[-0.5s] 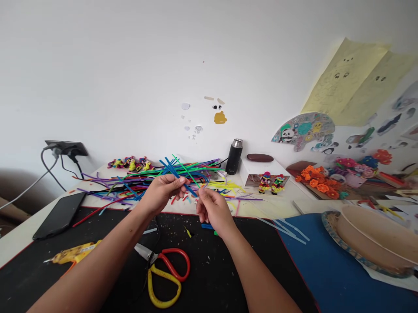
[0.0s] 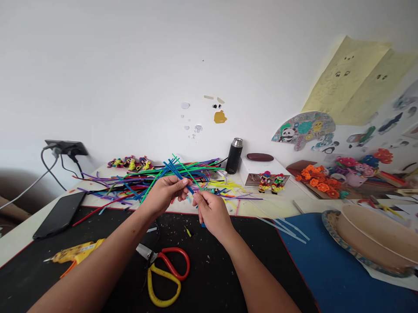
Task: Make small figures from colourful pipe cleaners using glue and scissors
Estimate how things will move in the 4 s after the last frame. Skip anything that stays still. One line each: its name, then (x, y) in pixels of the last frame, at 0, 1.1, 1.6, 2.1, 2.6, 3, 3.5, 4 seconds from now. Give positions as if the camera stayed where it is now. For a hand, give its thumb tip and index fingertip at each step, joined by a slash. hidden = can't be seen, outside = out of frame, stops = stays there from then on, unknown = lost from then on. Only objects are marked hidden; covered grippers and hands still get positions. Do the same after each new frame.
blue pipe cleaner: (187, 186) (169, 169) (197, 184) (198, 185) (198, 187) (193, 191) (192, 193) (191, 194)
left hand: (191, 181)/(188, 188) (168, 162)/(168, 166) (186, 175)/(188, 178) (195, 180)/(193, 186) (198, 185)/(192, 195) (196, 187)/(188, 198) (196, 192)/(190, 201) (195, 188)/(194, 197)
right hand: (195, 192)/(195, 206) (202, 185)/(197, 198) (199, 188)/(197, 189) (203, 184)/(204, 195) (201, 186)/(203, 196) (194, 193)/(196, 202) (191, 198)/(193, 207) (191, 198)/(191, 205)

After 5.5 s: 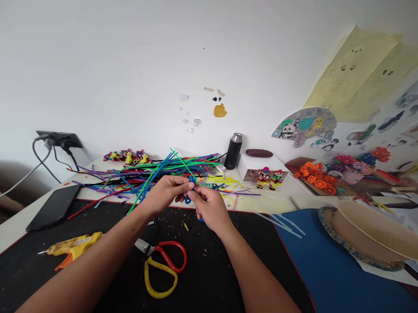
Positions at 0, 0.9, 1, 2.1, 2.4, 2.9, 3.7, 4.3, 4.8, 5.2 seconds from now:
blue pipe cleaner: (190, 190) (192, 188) (192, 188) (189, 183) (189, 182) (189, 183) (186, 183) (184, 184) (185, 182) (189, 185)
left hand: (198, 187)/(188, 196) (197, 187)/(189, 195) (196, 186)/(190, 194) (193, 178)/(187, 188) (193, 177)/(187, 187) (194, 177)/(187, 187) (186, 177)/(184, 183) (186, 175)/(177, 182) (188, 173)/(180, 182) (189, 175)/(182, 182)
right hand: (187, 191)/(190, 201) (187, 190)/(191, 199) (187, 189)/(192, 199) (188, 188)/(189, 194) (186, 191)/(188, 199) (187, 191)/(192, 207) (188, 188)/(189, 205) (189, 189)/(189, 206) (191, 187)/(187, 200) (196, 183)/(191, 201)

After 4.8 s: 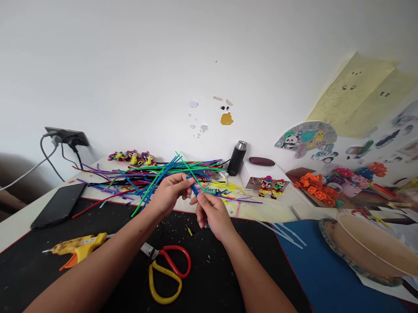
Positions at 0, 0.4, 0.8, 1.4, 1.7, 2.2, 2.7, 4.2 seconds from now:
left hand: (197, 179)/(188, 187) (198, 180)/(190, 187) (199, 182)/(192, 188) (196, 180)/(188, 186) (196, 181)/(188, 187) (195, 179)/(187, 187) (198, 189)/(199, 189) (193, 186)/(194, 186)
right hand: (199, 192)/(193, 205) (204, 189)/(197, 206) (200, 191)/(199, 207) (195, 195)/(191, 206) (195, 196)/(192, 210) (197, 194)/(197, 211) (202, 191)/(200, 208) (200, 193)/(201, 210)

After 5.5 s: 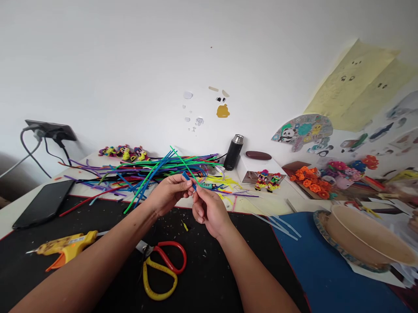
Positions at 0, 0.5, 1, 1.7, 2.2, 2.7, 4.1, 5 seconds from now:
blue pipe cleaner: (190, 182) (190, 181) (192, 186) (195, 187) (196, 193) (195, 194) (196, 189) (196, 187)
left hand: (193, 183)/(191, 184) (193, 181)/(188, 187) (197, 195)/(189, 198) (200, 194)/(193, 200) (205, 203)/(201, 210) (200, 204)/(198, 209) (199, 182)/(192, 201) (199, 184)/(190, 200)
right hand: (198, 184)/(196, 201) (198, 184)/(193, 196) (199, 185)/(199, 201) (203, 180)/(204, 190) (197, 186)/(200, 193) (197, 185)/(198, 190) (200, 184)/(199, 189) (197, 186)/(194, 190)

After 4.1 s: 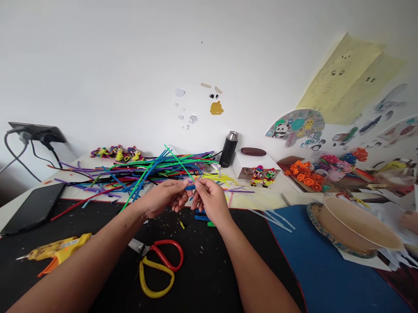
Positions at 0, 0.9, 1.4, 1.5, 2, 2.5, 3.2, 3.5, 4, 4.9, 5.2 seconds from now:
right hand: (194, 182)/(194, 187) (191, 184)/(189, 188) (192, 183)/(192, 194) (192, 183)/(192, 195) (188, 186)/(187, 193) (194, 184)/(196, 198) (199, 177)/(201, 196) (199, 177)/(201, 197) (197, 179)/(200, 200) (196, 180)/(196, 195) (197, 180)/(197, 197)

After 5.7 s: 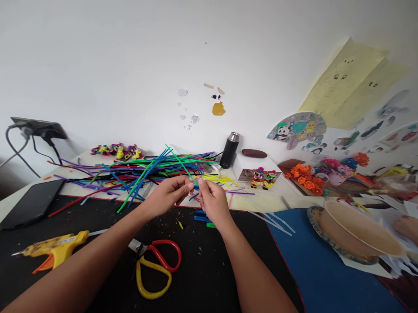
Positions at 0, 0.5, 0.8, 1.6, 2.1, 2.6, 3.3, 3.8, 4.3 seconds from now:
blue pipe cleaner: (195, 184) (196, 186) (196, 187) (194, 186) (195, 187) (195, 189) (194, 194) (201, 223) (202, 223)
left hand: (195, 184)/(188, 195) (196, 182)/(186, 194) (195, 188)/(193, 193) (190, 186)/(187, 194) (192, 185)/(189, 194) (193, 187)/(188, 196) (194, 190)/(192, 198) (196, 226)/(195, 225) (198, 227)/(194, 225)
right hand: (200, 178)/(202, 196) (200, 177)/(200, 195) (199, 179)/(201, 197) (196, 181)/(198, 198) (196, 179)/(196, 195) (196, 180)/(197, 196) (211, 171)/(207, 185) stops

